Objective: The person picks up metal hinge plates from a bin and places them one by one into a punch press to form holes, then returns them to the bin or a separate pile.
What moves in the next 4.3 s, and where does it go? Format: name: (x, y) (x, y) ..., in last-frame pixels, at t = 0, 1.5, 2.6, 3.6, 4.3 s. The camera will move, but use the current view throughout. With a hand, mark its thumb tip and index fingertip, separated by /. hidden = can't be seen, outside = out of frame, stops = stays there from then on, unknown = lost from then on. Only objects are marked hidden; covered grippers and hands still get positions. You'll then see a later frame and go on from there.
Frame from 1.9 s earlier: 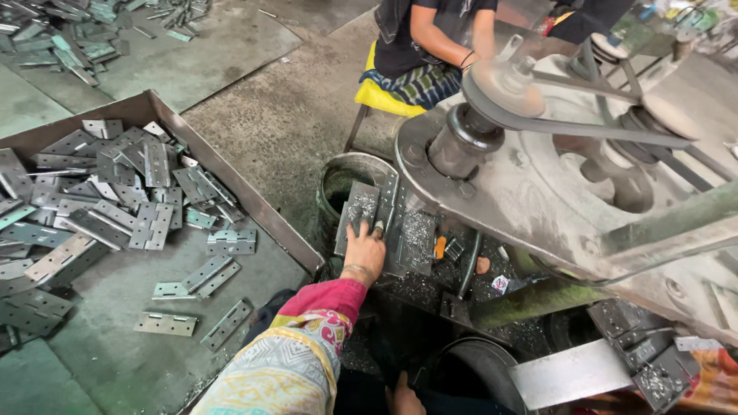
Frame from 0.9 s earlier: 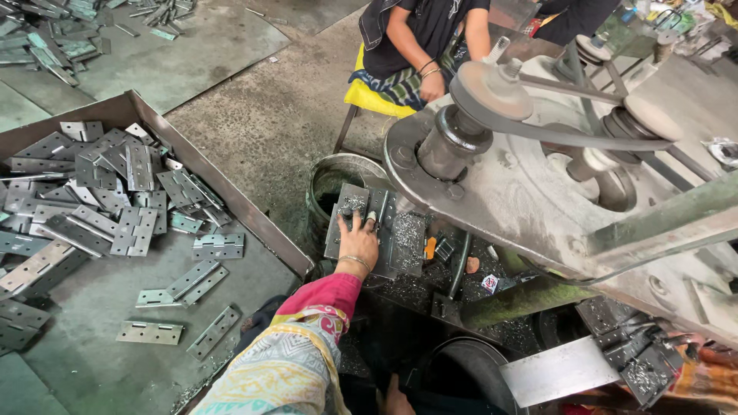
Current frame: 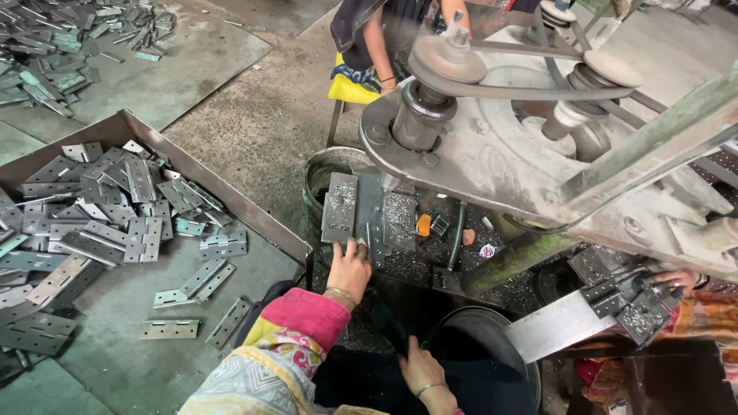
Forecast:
steel butt hinge: (369, 240) (371, 229) (372, 210) (370, 205) (371, 200)
black press lever handle: (394, 331) (390, 314) (392, 342) stops
left hand: (363, 270)/(362, 258) (366, 255)/(364, 247) (365, 232)/(364, 227) (368, 235)/(358, 227) (366, 228)/(360, 221)
right hand: (402, 359)/(414, 340) (391, 318)/(397, 296) (389, 368)/(409, 347) stops

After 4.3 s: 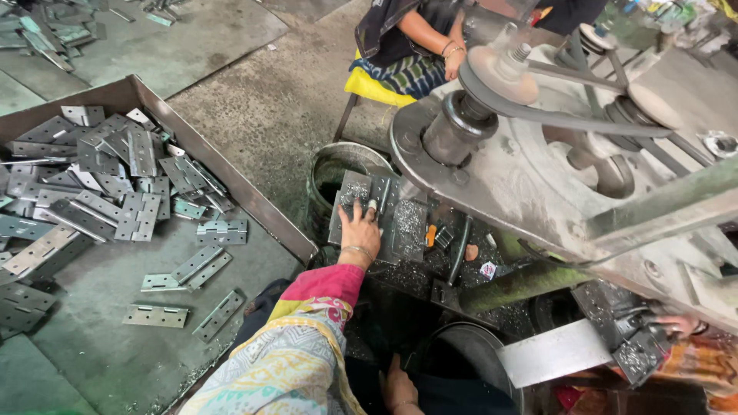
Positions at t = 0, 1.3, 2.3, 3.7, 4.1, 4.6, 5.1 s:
steel butt hinge: (218, 316) (243, 290) (230, 289) (381, 218) (385, 213) stops
black press lever handle: (384, 348) (412, 271) (412, 271) (405, 283) (392, 339) (394, 332) (387, 341)
left hand: (377, 229)/(372, 221) (246, 299)/(243, 278) (216, 293)/(211, 272) (374, 259)/(372, 248) (375, 249)/(373, 241) stops
right hand: (379, 374)/(400, 351) (493, 356)/(531, 322) (422, 373)/(433, 347) (419, 284)/(423, 273) (394, 370)/(409, 357) (398, 363)/(415, 350) (383, 361)/(402, 347)

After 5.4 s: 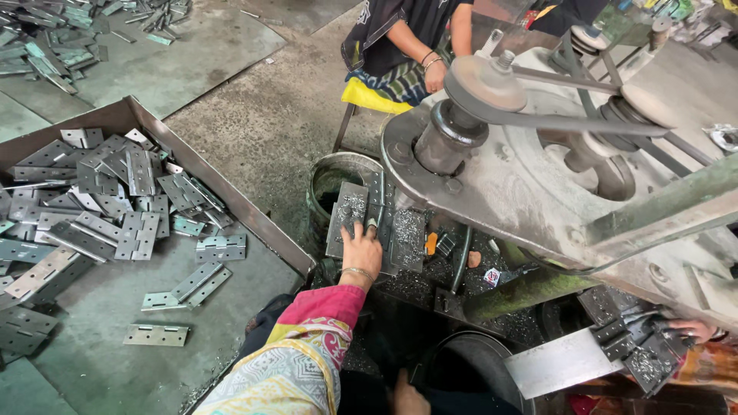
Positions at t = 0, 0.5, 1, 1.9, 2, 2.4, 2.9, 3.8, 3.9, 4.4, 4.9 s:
steel butt hinge: (381, 219) (379, 218) (382, 214) (377, 233) (378, 247) (377, 255) (407, 259) (378, 233) (378, 231) (376, 226) (379, 220)
black press lever handle: (391, 359) (391, 357) (396, 352) (396, 346) (395, 346) (395, 351) (405, 337) (396, 348) stops
left hand: (374, 251)/(371, 245) (371, 241)/(368, 237) (374, 245)/(370, 239) (371, 268)/(367, 262) (368, 280)/(366, 273) (368, 283)/(370, 270) (383, 249)/(384, 238) (373, 257)/(369, 251) (373, 256)/(370, 250) (369, 249)/(367, 244) (371, 241)/(368, 238)
right hand: (385, 381)/(404, 361) (391, 387)/(409, 362) (398, 382)/(416, 360) (400, 376)/(416, 355) (400, 375)/(415, 357) (398, 376)/(415, 357) (415, 281)/(421, 267) (401, 372)/(416, 343) (394, 384)/(411, 357) (397, 378)/(414, 351) (394, 384)/(411, 355)

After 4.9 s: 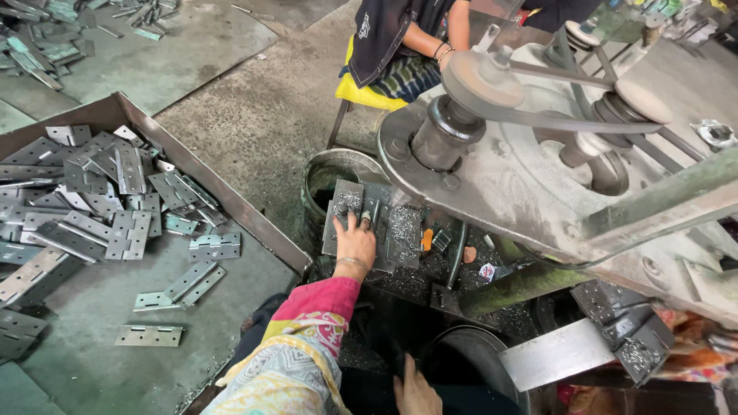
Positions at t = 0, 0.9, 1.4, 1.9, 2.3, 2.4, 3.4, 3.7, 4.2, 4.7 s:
steel butt hinge: (150, 335) (150, 335) (150, 335) (170, 318) (190, 344) (196, 345) (372, 249) (378, 239) (369, 229) (365, 226)
left hand: (369, 240)/(366, 236) (375, 240)/(369, 229) (288, 246)/(287, 229) (191, 339)/(201, 315) (193, 328)/(186, 314) (189, 328)/(176, 315) (358, 237)/(349, 211) (365, 251)/(364, 235) (362, 261)/(361, 254) (366, 259)/(364, 253)
right hand: (394, 381)/(410, 351) (379, 376)/(399, 353) (418, 367)/(426, 344) (416, 365)/(421, 346) (414, 363)/(418, 344) (414, 363)/(419, 345) (399, 369)/(407, 350) (399, 369)/(405, 350) (393, 386)/(404, 356) (396, 380)/(410, 359)

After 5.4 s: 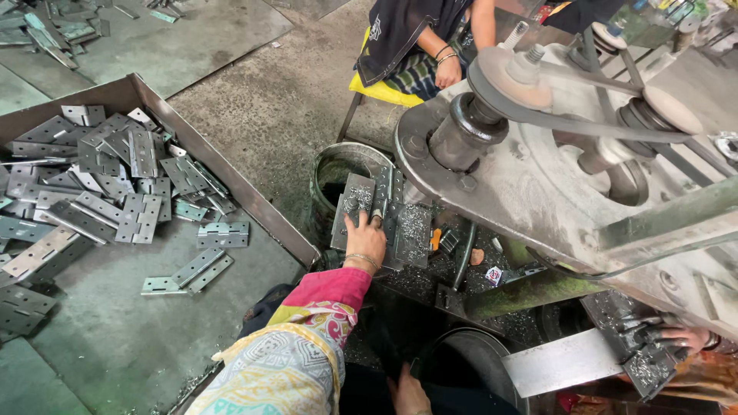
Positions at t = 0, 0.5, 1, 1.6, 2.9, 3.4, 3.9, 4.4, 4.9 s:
steel butt hinge: (384, 212) (385, 212) (388, 215) (388, 205) (383, 246) (398, 246) (385, 241) (383, 231) (383, 226)
black press lever handle: (393, 354) (399, 345) (396, 353) (395, 347) (396, 347) (397, 324) (397, 324) (396, 338) (393, 352)
left hand: (377, 242)/(376, 236) (376, 238)/(374, 235) (379, 235)/(376, 229) (385, 236)/(378, 226) (371, 275)/(371, 264) (388, 246)/(388, 235) (375, 248)/(372, 229) (379, 251)/(376, 244) (379, 251)/(376, 245)
right hand: (389, 376)/(408, 355) (404, 376)/(419, 363) (394, 378)/(413, 357) (395, 375)/(415, 350) (400, 370)/(415, 356) (416, 303)/(424, 287) (395, 267)/(401, 250) (402, 359)/(417, 333) (395, 374)/(413, 353)

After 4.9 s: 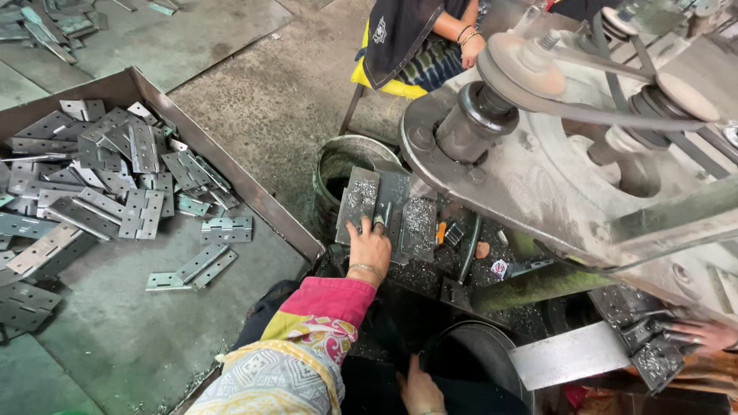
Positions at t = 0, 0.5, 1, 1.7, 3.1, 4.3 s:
steel butt hinge: (386, 221) (389, 210) (385, 201) (389, 192) stops
steel butt hinge: (208, 265) (208, 265) (208, 265) (208, 265) (284, 216) (388, 216)
left hand: (383, 246)/(380, 240) (381, 233)/(379, 226) (378, 238)/(374, 232) (384, 225)/(375, 212) (289, 219)/(284, 199) (378, 244)/(376, 233)

